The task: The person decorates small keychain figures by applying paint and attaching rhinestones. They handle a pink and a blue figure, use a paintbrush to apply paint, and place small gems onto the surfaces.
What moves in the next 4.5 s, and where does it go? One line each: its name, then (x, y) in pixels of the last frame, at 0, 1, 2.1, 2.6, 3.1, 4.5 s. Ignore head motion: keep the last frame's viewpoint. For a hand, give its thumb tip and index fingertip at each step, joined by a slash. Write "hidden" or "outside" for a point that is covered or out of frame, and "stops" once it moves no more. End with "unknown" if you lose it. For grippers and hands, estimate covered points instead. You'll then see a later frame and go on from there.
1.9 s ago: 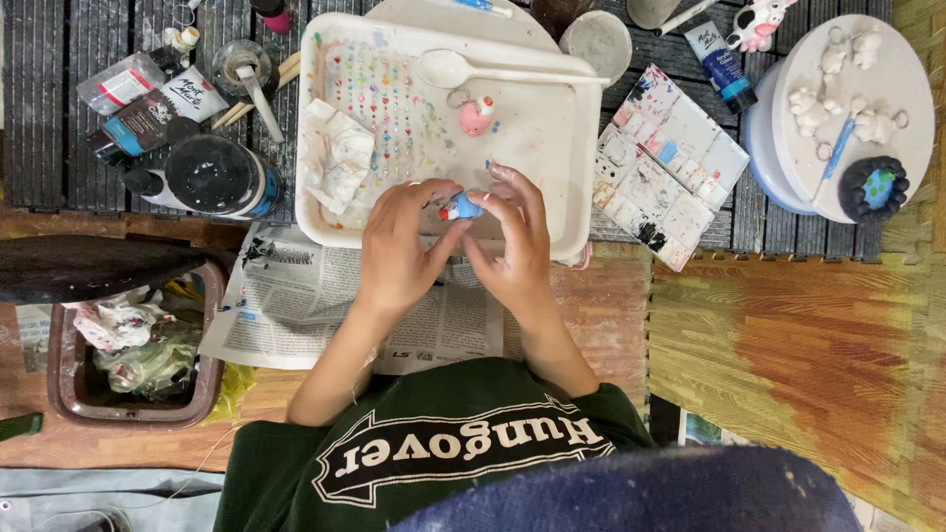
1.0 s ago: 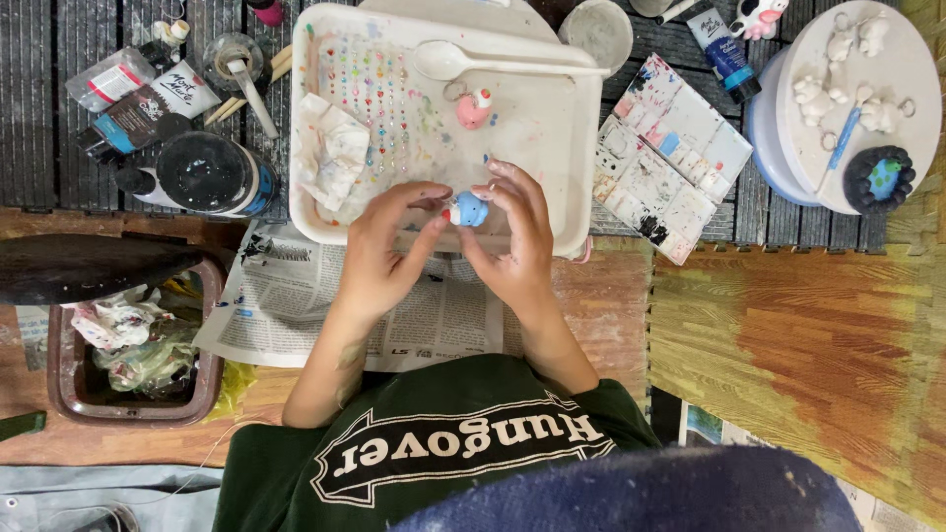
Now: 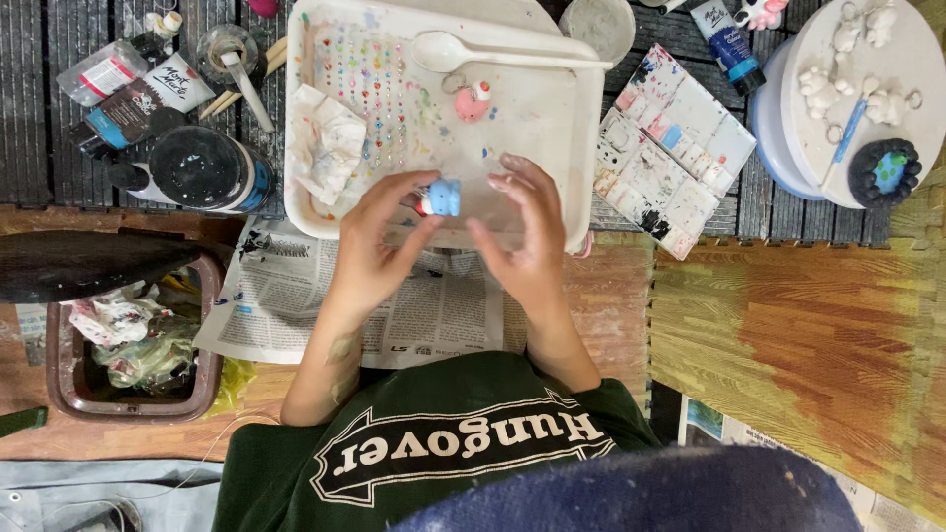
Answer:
small blue keychain figure: (440, 198) (419, 189) (422, 199) (412, 195) (369, 193) (475, 191)
left hand: (436, 220)/(430, 177) (418, 210)/(409, 167) (421, 221)/(416, 177) (402, 211)/(410, 177) (344, 200)/(381, 174) (461, 203)/(481, 170)
right hand: (475, 219)/(494, 184) (486, 211)/(485, 193) (467, 227)/(464, 205) (466, 229)/(462, 207) (466, 227)/(463, 207) (551, 197)/(557, 180)

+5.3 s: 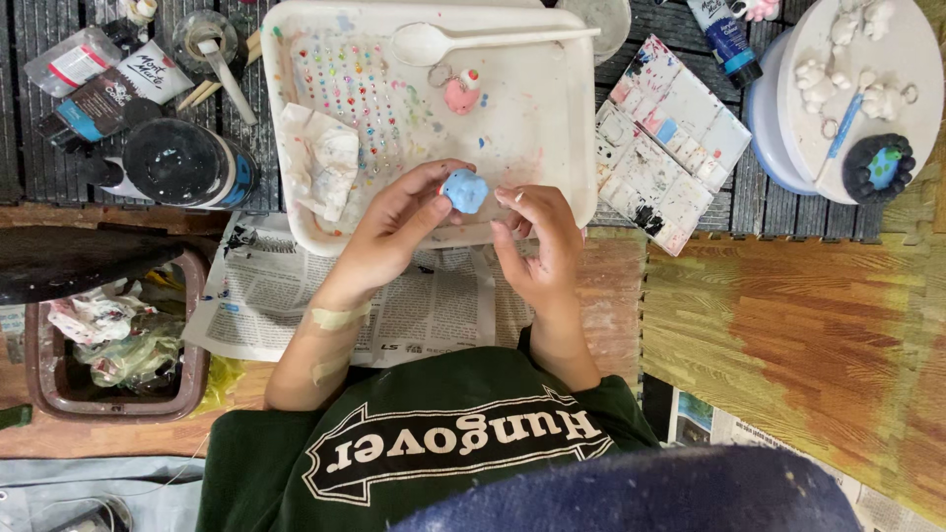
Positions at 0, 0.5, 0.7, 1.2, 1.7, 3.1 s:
small blue keychain figure: (464, 191) (462, 189) (459, 189) (286, 202) (217, 204) (274, 205)
crumpled paint-stained white tissue: (319, 160) (319, 160) (319, 160) (319, 160) (246, 201) (296, 240)
left hand: (447, 203)/(466, 169) (445, 203)/(461, 168) (444, 203)/(460, 168) (272, 216)/(281, 179) (187, 231)/(218, 180) (252, 221)/(275, 178)
right hand: (495, 219)/(503, 193) (515, 218)/(522, 183) (536, 221)/(529, 192) (418, 193)/(414, 161) (302, 204)/(279, 156) (415, 175)/(413, 159)

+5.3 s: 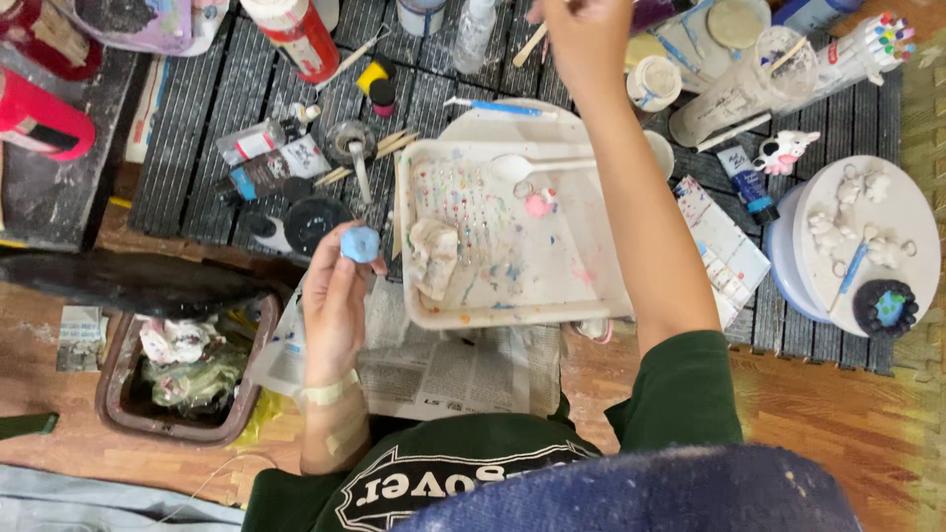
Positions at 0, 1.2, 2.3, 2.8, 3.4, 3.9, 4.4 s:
small blue keychain figure: (359, 244) (437, 265) (439, 267) (441, 269) (429, 261) (406, 260) (375, 272)
blue-handled paintbrush: hidden (560, 275) (551, 268) (554, 264) (574, 253) (544, 81) hidden
left hand: (348, 258)/(357, 227) (419, 268)/(440, 249) (424, 267)/(444, 251) (424, 267)/(445, 252) (407, 260)/(435, 246) (383, 261)/(411, 244) (356, 281)/(375, 256)
right hand: outside/(546, 9) (601, 267)/(583, 266) (592, 259)/(573, 259) (594, 255)/(576, 257) (615, 259)/(599, 253) (557, 86)/(555, 86) unknown

